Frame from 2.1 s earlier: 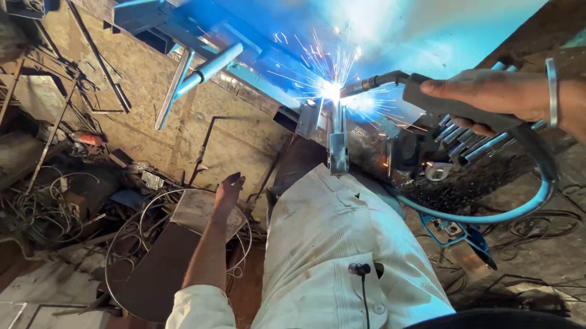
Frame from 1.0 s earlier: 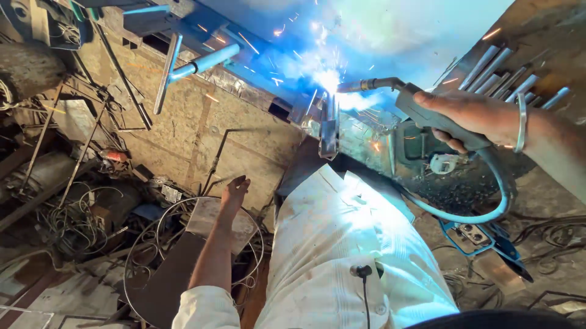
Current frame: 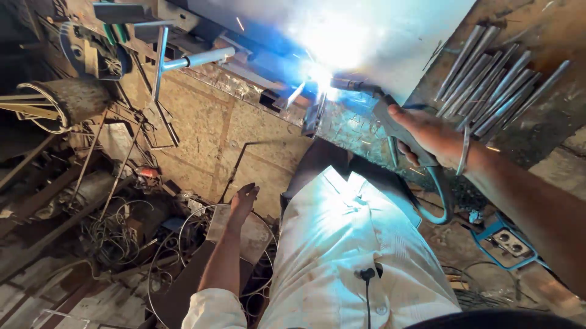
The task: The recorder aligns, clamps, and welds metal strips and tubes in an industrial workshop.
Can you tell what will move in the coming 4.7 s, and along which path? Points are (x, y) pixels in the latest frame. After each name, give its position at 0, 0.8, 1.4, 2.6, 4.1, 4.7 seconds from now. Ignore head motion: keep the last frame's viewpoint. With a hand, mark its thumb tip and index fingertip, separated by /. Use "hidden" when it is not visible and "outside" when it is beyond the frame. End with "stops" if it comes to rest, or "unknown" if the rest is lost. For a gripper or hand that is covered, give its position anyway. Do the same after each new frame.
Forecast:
MIG welding torch: (390, 115) (390, 123) (385, 132) (366, 146) (337, 163) (332, 160)
left hand: (258, 187)/(253, 184) (253, 195)/(247, 190) (245, 193)/(240, 188) (221, 181)/(216, 174) (198, 172)/(195, 164) (198, 173)/(195, 166)
right hand: (395, 108)/(395, 135) (395, 121)/(394, 144) (390, 130)/(385, 150) (368, 149)/(365, 169) (338, 166)/(333, 170) (333, 165)/(327, 170)

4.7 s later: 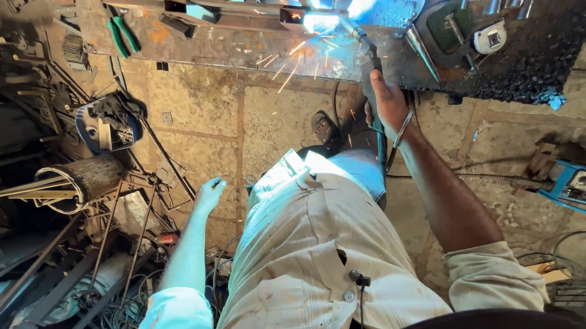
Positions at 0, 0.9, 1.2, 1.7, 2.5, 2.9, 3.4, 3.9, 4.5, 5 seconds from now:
MIG welding torch: (372, 73) (369, 73) (373, 73) (365, 99) (335, 99) (318, 87) (313, 87) (308, 83) stops
left hand: (225, 182)/(219, 179) (227, 188)/(221, 185) (232, 180)/(227, 176) (311, 95)/(305, 84) (317, 85)/(306, 77) (312, 83)/(290, 92) (299, 79)/(302, 80) (296, 72)/(288, 96) (288, 70)/(300, 78) (292, 72)/(299, 79)
right hand: (376, 72)/(368, 95) (374, 73)/(367, 94) (375, 80)/(367, 97) (369, 114)/(368, 111) (330, 115)/(341, 108) (310, 106)/(326, 103) (302, 98)/(321, 95) (297, 93)/(317, 97) stops

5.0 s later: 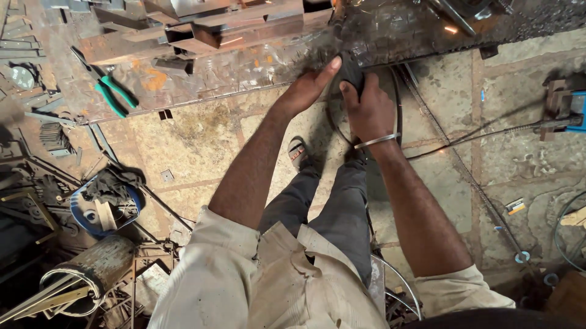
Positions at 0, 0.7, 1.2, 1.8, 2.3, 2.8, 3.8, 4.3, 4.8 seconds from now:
MIG welding torch: (350, 69) (351, 66) (353, 66) (354, 67) (354, 67) (355, 67) (356, 68) (357, 67) (375, 66)
left hand: (336, 62)/(330, 76) (339, 64)/(335, 75) (341, 65)/(336, 71) (342, 65)/(333, 79) (341, 67)/(332, 74) (342, 66)/(333, 83) (346, 66)/(336, 86) (347, 71)/(335, 78) (368, 81)/(336, 94)
right hand: (342, 84)/(364, 82) (345, 81)/(364, 80) (347, 81)/(365, 81) (348, 81)/(366, 81) (348, 81)/(366, 80) (349, 82)/(368, 81) (352, 82)/(370, 79) (353, 84)/(372, 79) (374, 86)/(379, 87)

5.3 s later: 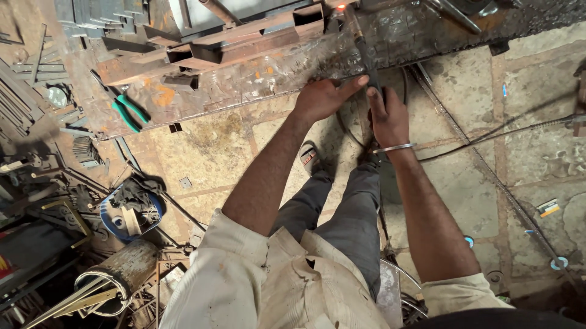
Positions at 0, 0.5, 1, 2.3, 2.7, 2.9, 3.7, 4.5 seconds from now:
MIG welding torch: (370, 71) (369, 72) (369, 72) (443, 203) (422, 165) (439, 144) (459, 210) (295, 173)
short shiny steel rod: (460, 16) (460, 16) (460, 16) (460, 16) (460, 16) (460, 16) (435, 12) outside
left hand: (363, 85)/(332, 111) (363, 82)/(339, 100) (359, 82)/(333, 108) (286, 157)/(283, 142) (281, 147)/(295, 136) (367, 110)/(364, 100) (459, 52)/(463, 45) outside
right hand: (370, 88)/(372, 98) (367, 87)/(371, 96) (369, 87)/(371, 97) (443, 208)/(435, 212) (423, 164)/(415, 171) (437, 152)/(427, 160) (464, 226)/(451, 226) (290, 188)/(303, 182)

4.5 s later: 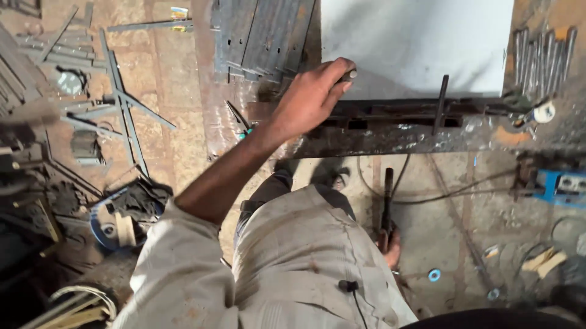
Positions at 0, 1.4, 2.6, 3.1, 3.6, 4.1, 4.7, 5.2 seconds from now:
MIG welding torch: (386, 219) hidden (220, 101) (220, 104) (240, 144) (387, 81) (337, 14) (346, 21)
short shiny steel rod: (350, 75) (323, 110) (322, 106) (322, 103) stops
left hand: (348, 85)/(349, 68) (317, 120)/(321, 106) (314, 112)/(321, 99) (316, 108)/(322, 96) (315, 105)/(315, 94) (313, 109)/(315, 100) (311, 104)/(313, 94) (313, 105)/(321, 96)
right hand: (386, 232)/(391, 227) (178, 143)/(191, 135) (211, 95)/(225, 92) (207, 109)/(232, 106) (229, 148)/(241, 152) (360, 93)/(393, 91) (328, 30)/(343, 26) (353, 72)/(370, 66)

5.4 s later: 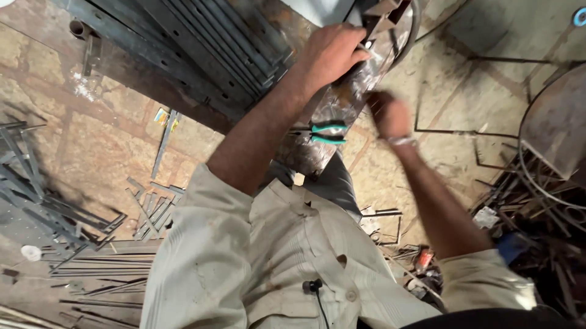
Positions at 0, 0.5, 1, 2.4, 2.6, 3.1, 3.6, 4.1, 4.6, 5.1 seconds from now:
MIG welding torch: hidden hidden hidden outside outside outside (384, 151) (338, 126) stops
short rusty square tube piece: hidden (357, 79) (386, 80) (359, 43) (357, 44) (342, 36) (348, 27) hidden hidden hidden
left hand: (368, 56)/(358, 40) (367, 55)/(357, 44) (368, 52)/(359, 39) (355, 66)/(345, 47) (355, 67)/(347, 47) (351, 62)/(343, 49) (345, 53)/(337, 29) (350, 48)/(343, 28) (347, 50)/(347, 24) (353, 46)/(349, 19)
right hand: (365, 101)/(366, 92) (352, 78)/(369, 77) (381, 80)/(392, 65) outside outside (457, 47)/(502, 9) (380, 155)/(370, 155) (334, 132)/(327, 134) stops

